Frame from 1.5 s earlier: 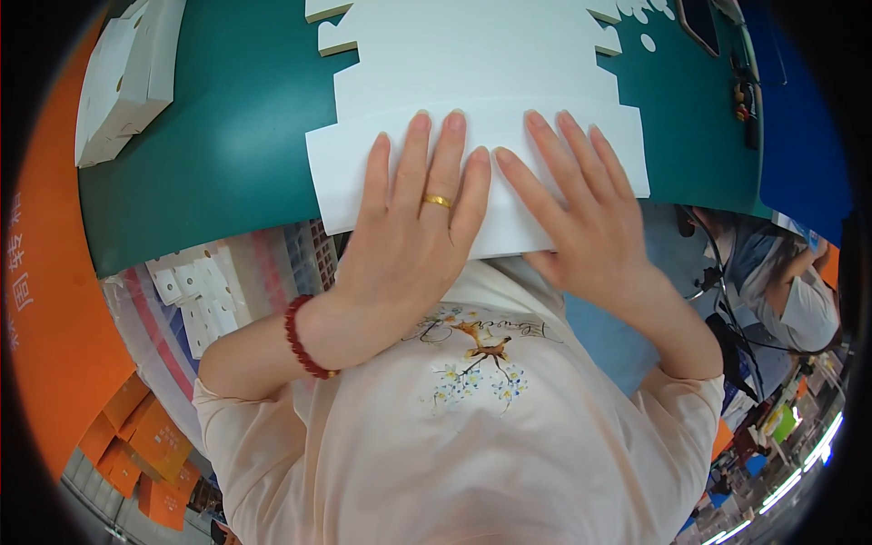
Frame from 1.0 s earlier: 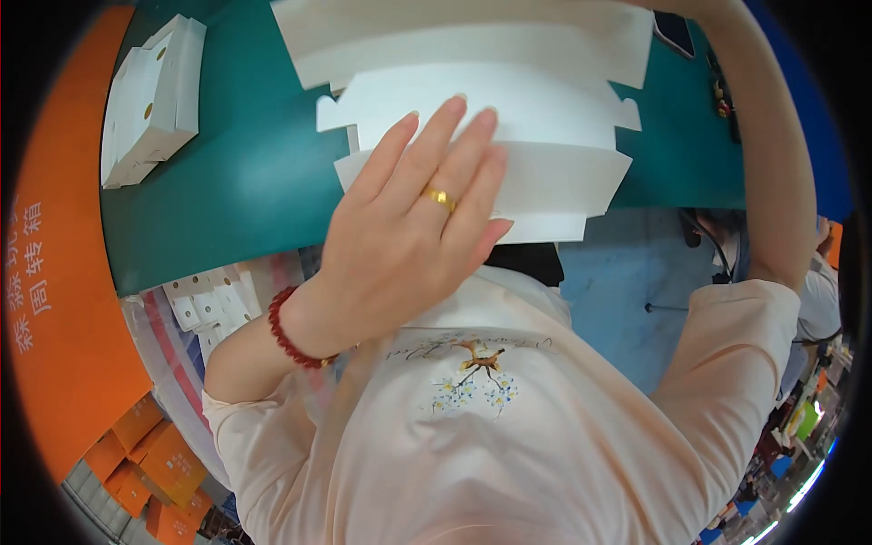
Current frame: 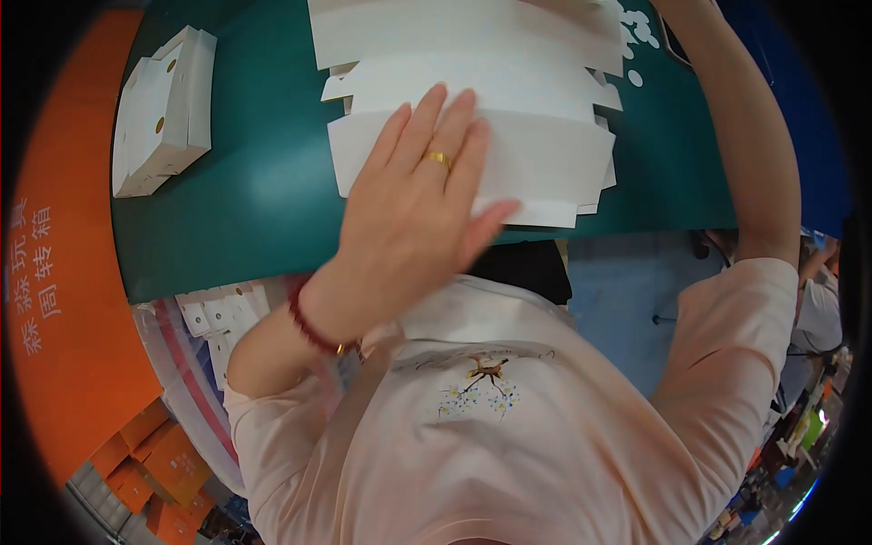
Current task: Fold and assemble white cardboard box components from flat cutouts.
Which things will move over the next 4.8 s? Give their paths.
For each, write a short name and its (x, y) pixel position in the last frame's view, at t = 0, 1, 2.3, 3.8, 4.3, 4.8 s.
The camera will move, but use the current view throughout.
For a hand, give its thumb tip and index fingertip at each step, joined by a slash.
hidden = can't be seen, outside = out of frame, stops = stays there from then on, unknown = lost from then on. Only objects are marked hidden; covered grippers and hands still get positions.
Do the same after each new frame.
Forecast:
thin bunch of white cardboard box cutouts: (470, 89) (455, 190) (451, 116) (461, 75) (461, 94) (462, 91)
left hand: (474, 209)/(463, 142) (453, 288)/(465, 246) (472, 247)/(437, 134) (347, 49)/(324, 65) (440, 47)/(369, 57) (360, 117)/(322, 154)
right hand: outside (540, 214)/(545, 225) (495, 241)/(502, 125) (549, 34)/(590, 41) (464, 26)/(508, 29) (588, 97)/(607, 129)

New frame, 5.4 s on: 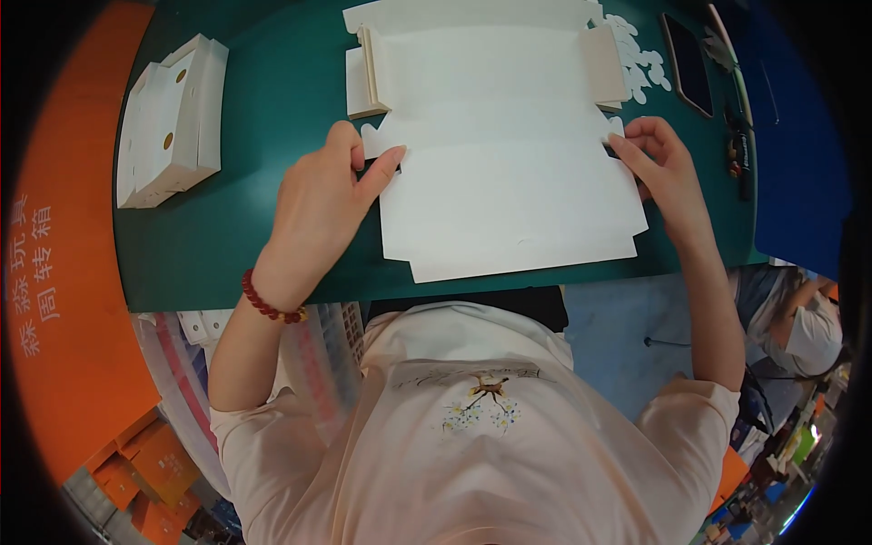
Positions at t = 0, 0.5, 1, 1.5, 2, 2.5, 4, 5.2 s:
thin bunch of white cardboard box cutouts: (497, 136) (500, 134) (518, 122) (499, 140) (496, 147) (498, 138) (489, 140) (493, 126)
left hand: (398, 158)/(346, 169) (377, 174)/(394, 239) (391, 104)/(395, 149) (402, 158)/(384, 178) (388, 162)/(361, 171) (446, 146)/(394, 167) (404, 216)/(379, 256) outside/(322, 24)
right hand: (610, 139)/(620, 134) (645, 163)/(641, 140) (642, 182)/(630, 153) (628, 156)/(624, 161) (598, 143)/(629, 176) (562, 140)/(595, 144) (598, 207)/(630, 233) (593, 18)/(602, 9)

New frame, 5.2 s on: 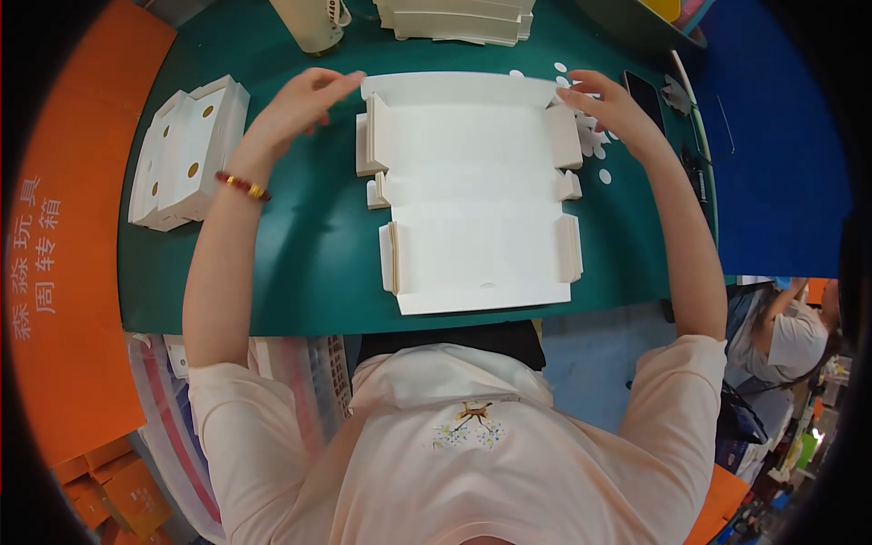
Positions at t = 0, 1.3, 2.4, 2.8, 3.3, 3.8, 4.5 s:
left hand: (352, 62)/(338, 86) (395, 86)/(379, 97) (481, 109)/(520, 99) (488, 126)/(502, 110) (478, 121)/(512, 109) (472, 122)/(500, 111) (467, 158)/(510, 130)
right hand: (561, 87)/(571, 77) (507, 83)/(535, 103) (529, 96)/(539, 107) (532, 98)/(546, 110) (537, 81)/(552, 90) (522, 90)/(526, 108) (562, 120)/(553, 108)

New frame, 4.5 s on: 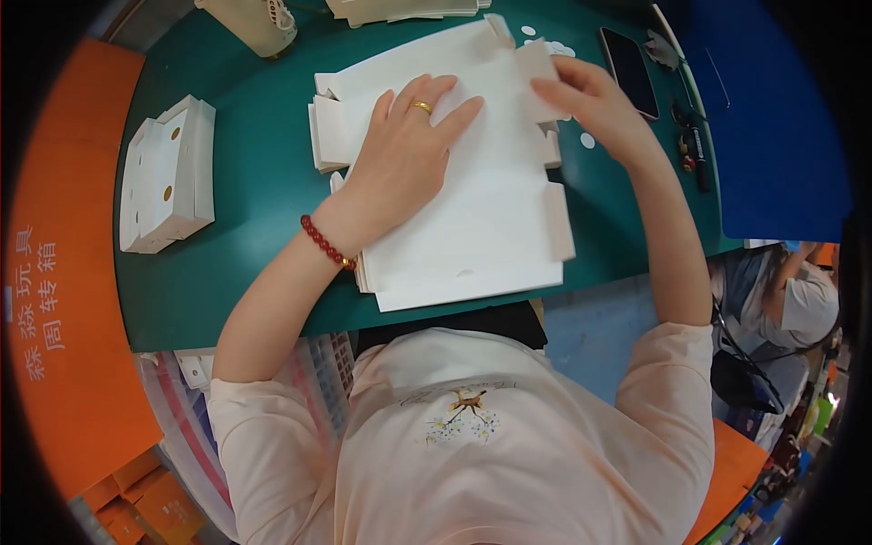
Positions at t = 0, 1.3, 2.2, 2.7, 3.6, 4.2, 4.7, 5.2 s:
thin bunch of white cardboard box cutouts: (450, 163) (455, 173) (450, 174) (455, 169) (462, 166) (449, 177) (463, 181) (456, 181)
left hand: (432, 138)/(474, 104) (454, 139)/(457, 110) (415, 197)/(409, 170) (404, 198)/(386, 135) (398, 189)/(386, 121) (448, 266)/(451, 223) (470, 298)/(482, 284) (457, 294)/(503, 269)
right hand: (529, 85)/(521, 73) (544, 75)/(542, 57) (540, 103)/(554, 86) (539, 56)/(505, 58) (553, 118)/(540, 100) (601, 77)/(596, 55) (554, 257)/(532, 245) (535, 266)/(520, 240)

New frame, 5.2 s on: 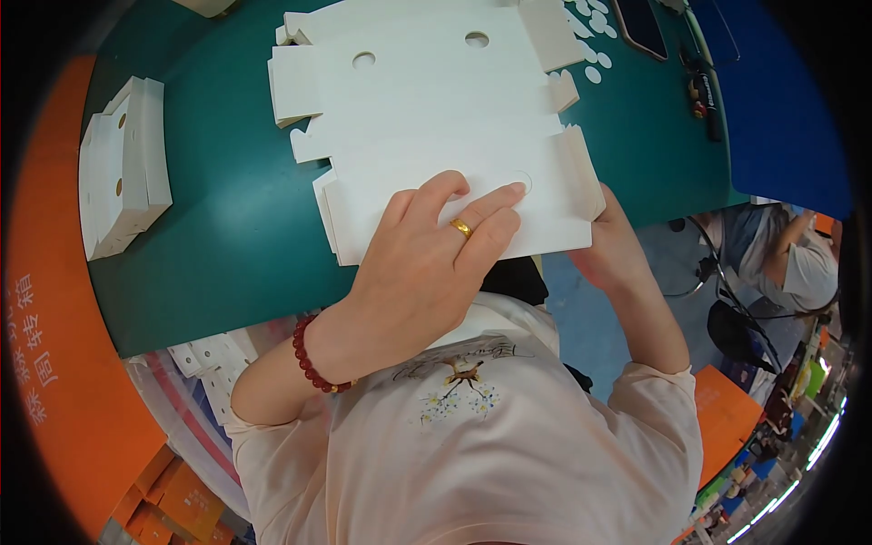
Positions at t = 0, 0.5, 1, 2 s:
thin bunch of white cardboard box cutouts: (439, 120) (441, 123) (454, 97) (464, 104)
left hand: (450, 252)/(504, 221) (457, 243)/(517, 202) (479, 211)/(512, 175) (480, 220)/(511, 184)
right hand: (538, 214)/(519, 184) (533, 225)/(519, 203) (553, 177)/(539, 154) (569, 130)/(540, 124)

